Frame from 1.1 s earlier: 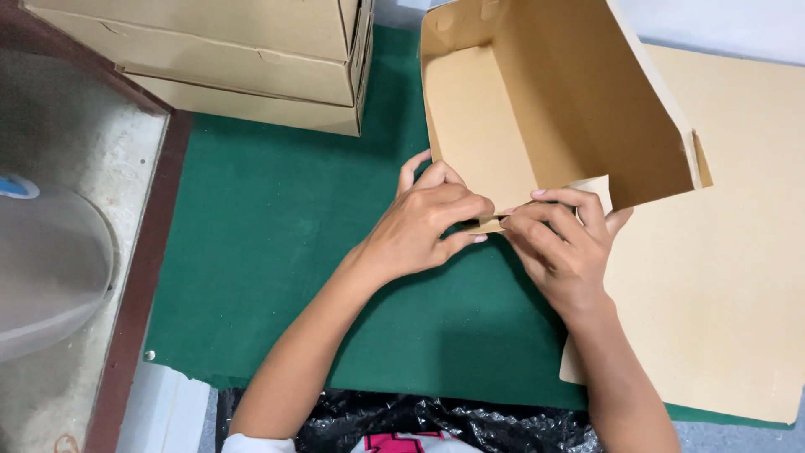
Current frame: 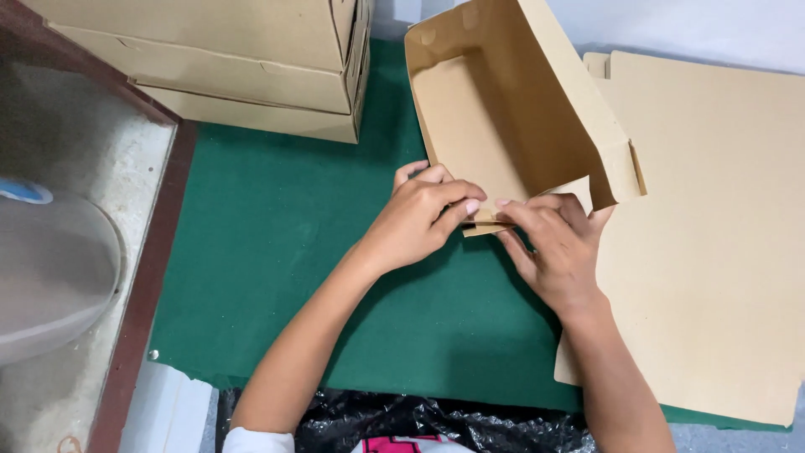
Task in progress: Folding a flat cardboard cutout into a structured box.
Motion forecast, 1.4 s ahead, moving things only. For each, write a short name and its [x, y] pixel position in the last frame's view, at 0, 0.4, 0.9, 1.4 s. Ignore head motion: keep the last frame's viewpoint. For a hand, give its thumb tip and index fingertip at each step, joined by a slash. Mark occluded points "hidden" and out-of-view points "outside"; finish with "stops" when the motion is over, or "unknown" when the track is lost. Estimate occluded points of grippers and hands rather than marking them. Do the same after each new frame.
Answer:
open brown cardboard box: [513, 116] [535, 118] [540, 116] [521, 113]
left hand: [474, 203]/[484, 203] [489, 214]/[490, 218] [503, 202]/[502, 192] [487, 219]/[488, 221]

